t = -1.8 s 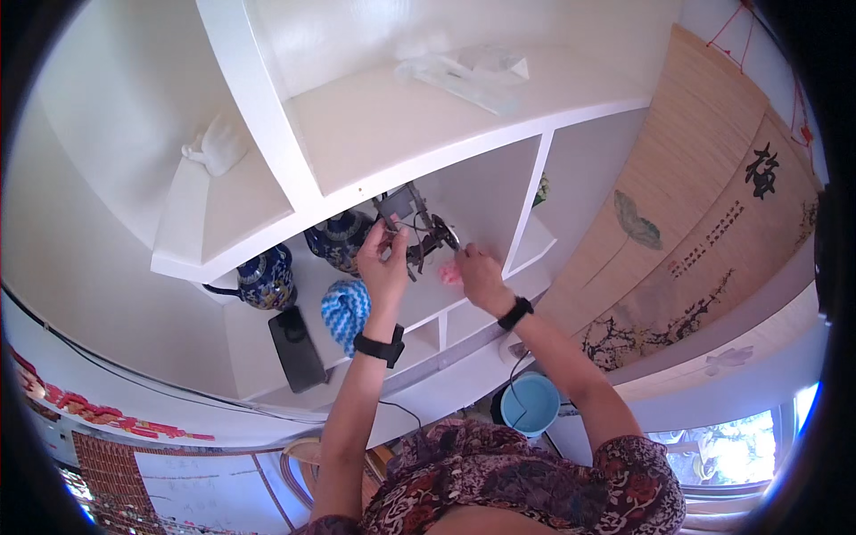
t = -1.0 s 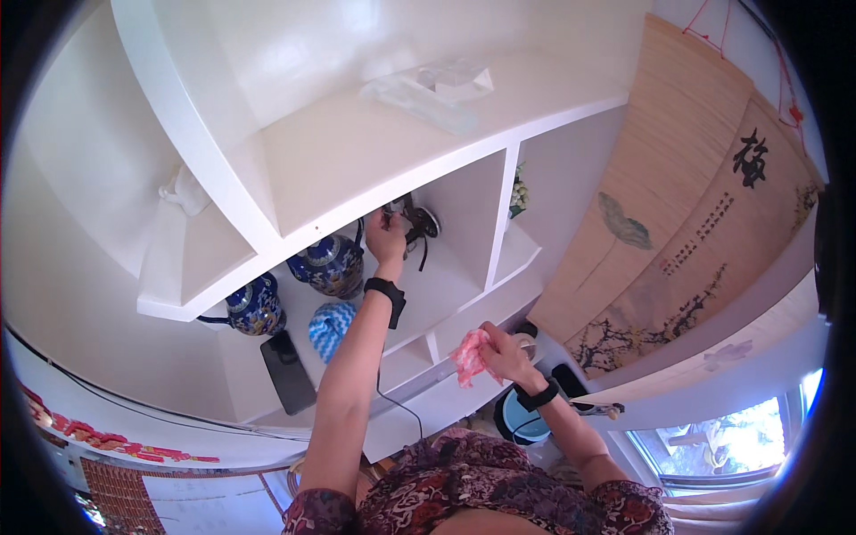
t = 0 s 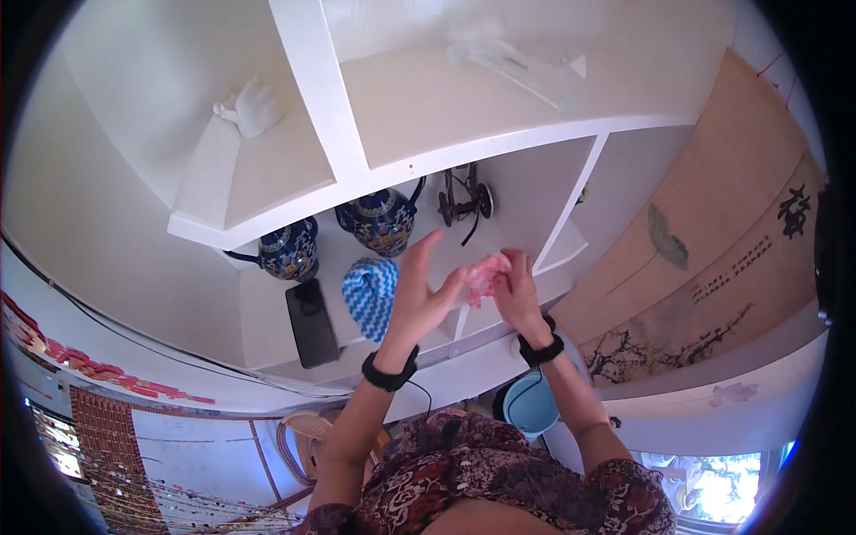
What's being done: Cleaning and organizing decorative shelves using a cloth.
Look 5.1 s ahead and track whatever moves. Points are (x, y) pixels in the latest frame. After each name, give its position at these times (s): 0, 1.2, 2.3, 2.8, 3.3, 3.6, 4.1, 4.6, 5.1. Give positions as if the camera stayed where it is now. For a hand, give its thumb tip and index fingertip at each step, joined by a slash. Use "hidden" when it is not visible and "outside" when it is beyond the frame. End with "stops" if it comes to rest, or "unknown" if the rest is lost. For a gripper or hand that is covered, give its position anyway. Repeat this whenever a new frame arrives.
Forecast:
pink cloth: (486, 276) (445, 275) (419, 276) (446, 281) (487, 332) (528, 312) (472, 287) (409, 271) (421, 271)
blue and white striped cloth: (370, 294) (350, 284) (349, 296) (349, 296) (349, 296) (349, 296) (349, 296) (323, 286) (308, 298)
black smartphone: (312, 322) (312, 322) (294, 328) (345, 310) (466, 272) (480, 265) stops
left hand: (460, 273)/(439, 234) (365, 313)/(338, 288) (317, 357)/(278, 341) (344, 361)/(321, 334) (473, 306)/(443, 274) (493, 300)/(461, 267) (460, 300)/(424, 272) (377, 286)/(348, 274) (356, 206)/(332, 188)
right hand: (507, 272)/(505, 250) (452, 291)/(450, 264) (430, 290)/(425, 264) (449, 303)/(441, 275) (493, 339)/(494, 320) (534, 324)/(536, 302) (484, 297)/(484, 274) (413, 282)/(402, 262) (426, 292)/(417, 265)

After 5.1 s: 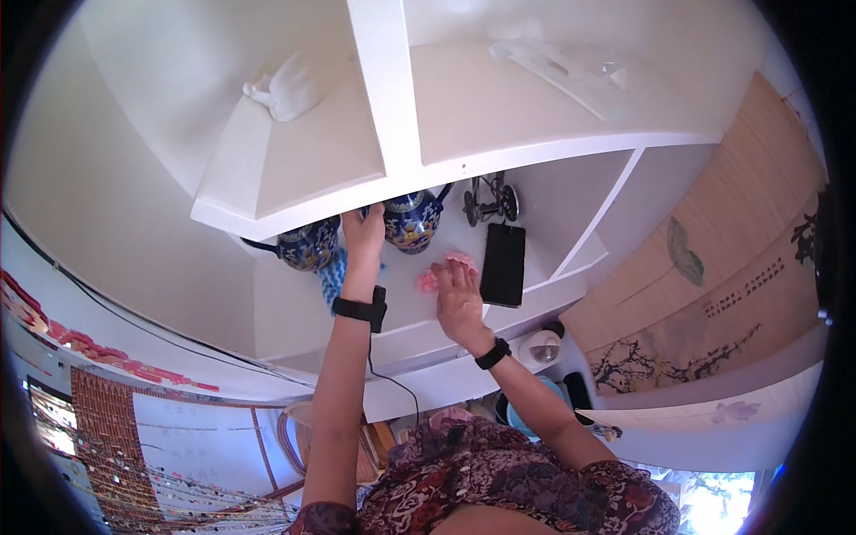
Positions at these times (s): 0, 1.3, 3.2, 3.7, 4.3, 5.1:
pink cloth: (443, 270) (412, 235) (459, 341) (435, 298) (458, 319) (440, 328)
blue patterned porcelain teapot: (408, 221) (416, 300) (400, 359) (408, 368) (407, 363) (398, 357)
left hand: (381, 200)/(356, 181) (381, 277)/(377, 270) (366, 322)/(366, 335) (350, 312)/(364, 325) (344, 307)/(358, 320) (333, 306)/(348, 322)
right hand: (446, 291)/(439, 264) (421, 250)/(423, 214) (435, 308)/(415, 298) (434, 298)/(411, 295) (493, 293)/(460, 290) (447, 345)/(457, 326)

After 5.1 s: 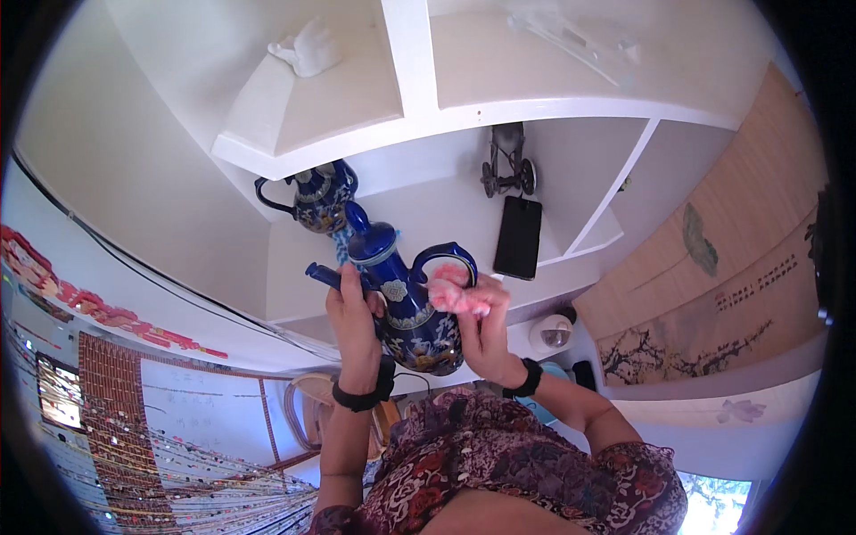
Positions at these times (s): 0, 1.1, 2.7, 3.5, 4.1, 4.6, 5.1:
pink cloth: (453, 290) (431, 316) (479, 288) (468, 285) (462, 316) (469, 308) (457, 309)
blue patterned porcelain teapot: (409, 316) (416, 286) (410, 306) (416, 318) (390, 288) (397, 302) (434, 336)
left hand: (348, 262)/(362, 279) (364, 274)/(379, 288) (336, 274)/(355, 286) (331, 275)/(356, 272) (304, 274)/(328, 272) (305, 275)/(332, 276) (364, 273)/(393, 281)
right hand: (460, 308)/(471, 288) (420, 354)/(415, 336) (475, 294)/(466, 278) (471, 290)/(448, 273) (454, 336)/(459, 301) (463, 281)/(441, 281) (441, 290)/(419, 274)

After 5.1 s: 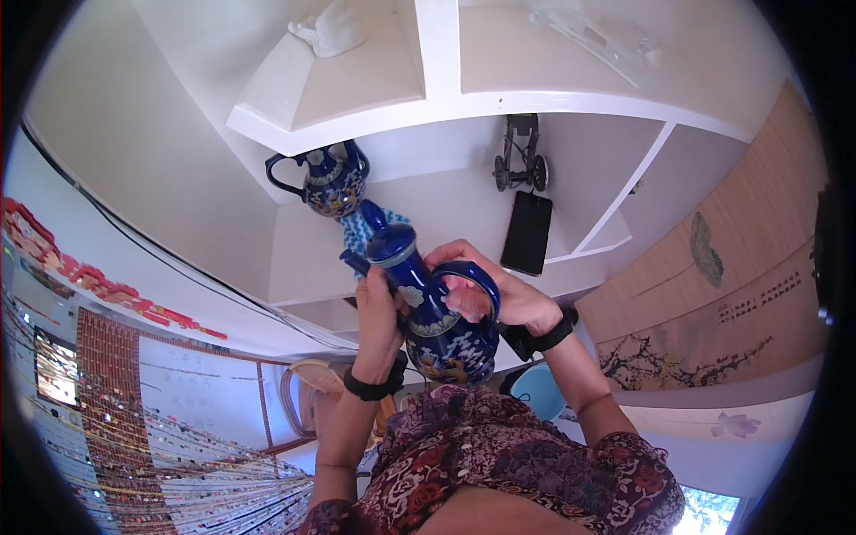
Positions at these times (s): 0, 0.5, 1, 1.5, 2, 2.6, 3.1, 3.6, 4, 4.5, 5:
pink cloth: (464, 298) (469, 298) (473, 297) (455, 312) (460, 314) (467, 317) (478, 287) (451, 293) (441, 269) (432, 277) (455, 191)
blue patterned porcelain teapot: (439, 325) (415, 306) (396, 284) (390, 275) (414, 300) (399, 301) (397, 291) (401, 259) (413, 230) (414, 214) (415, 225)
left hand: (372, 257)/(401, 267) (336, 252)/(361, 244) (314, 261)/(332, 247) (302, 253)/(326, 247) (332, 245)/(351, 237) (323, 239)/(340, 262) (327, 231)/(350, 234) (360, 197)/(376, 196) (364, 171)/(379, 166) (425, 238)/(418, 239) (394, 218)/(405, 218)
right hand: (449, 278)/(428, 261) (465, 272)/(435, 278) (484, 283)/(460, 280) (469, 293)/(443, 283) (457, 279)/(430, 285) (464, 285)/(423, 309) (470, 299)/(458, 256) (458, 296)/(448, 284) (445, 274)/(438, 259) (422, 277)/(415, 238) (456, 200)/(477, 169)

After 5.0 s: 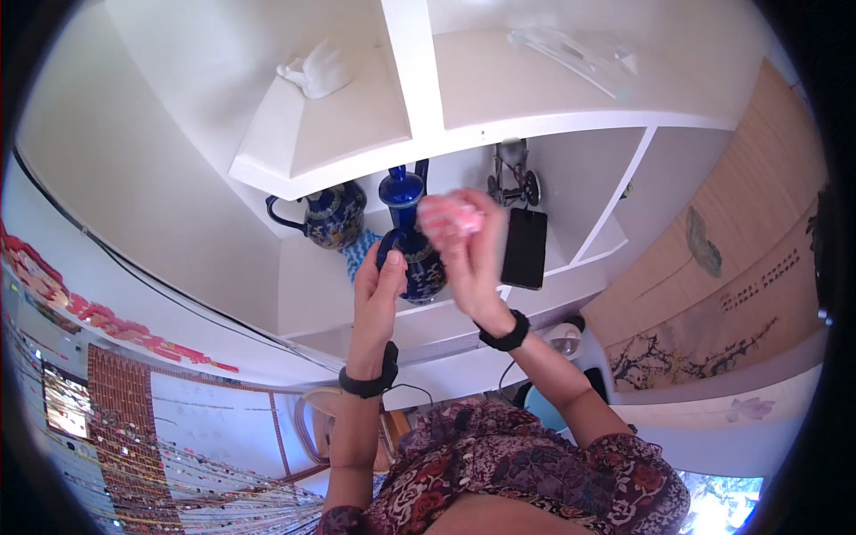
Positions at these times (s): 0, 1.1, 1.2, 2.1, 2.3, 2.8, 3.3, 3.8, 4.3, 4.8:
pink cloth: (449, 218) (442, 232) (424, 243) (432, 243) (421, 208) (427, 243) (429, 230) (440, 253) (424, 232) (421, 239)
left hand: (394, 249)/(404, 247) (409, 270)/(415, 261) (406, 267)/(412, 257) (366, 263)/(373, 272) (371, 268)/(377, 281) (382, 269)/(389, 268) (379, 264)/(386, 264) (369, 256)/(373, 270) (372, 260)/(373, 281) (367, 259)/(368, 283)
right hand: (451, 226)/(469, 194) (440, 239)/(434, 216) (426, 245)/(427, 207) (438, 276)/(428, 240) (426, 240)/(409, 198) (438, 225)/(425, 205) (437, 216)/(422, 201) (448, 256)/(432, 228) (431, 227)/(421, 210) (427, 240)/(417, 223)

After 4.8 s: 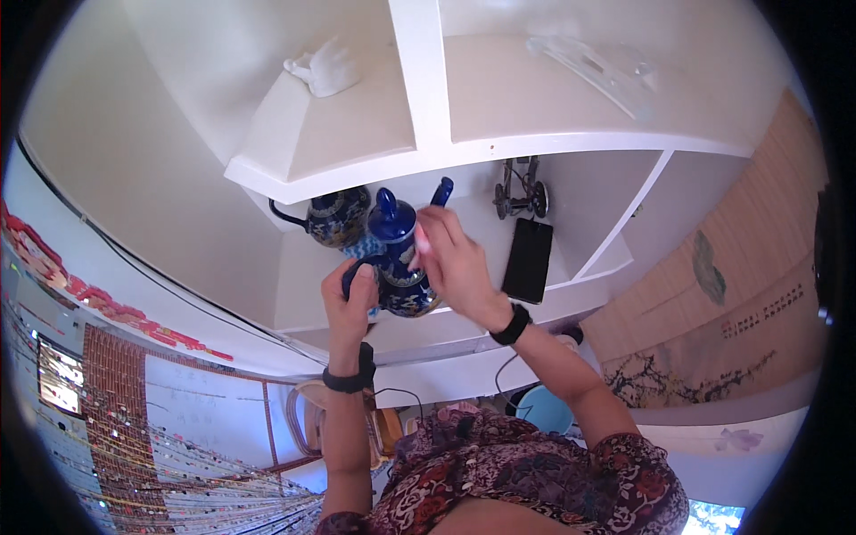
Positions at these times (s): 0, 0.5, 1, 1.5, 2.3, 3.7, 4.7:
pink cloth: (423, 246) (443, 201) (450, 204) (450, 200) (447, 192) (446, 231) (428, 246)
right hand: (428, 247)/(419, 229) (430, 210)/(453, 172) (468, 183)/(444, 182) (449, 161)/(434, 188) (459, 175)/(441, 178) (458, 230)/(450, 199) (428, 264)/(430, 234)

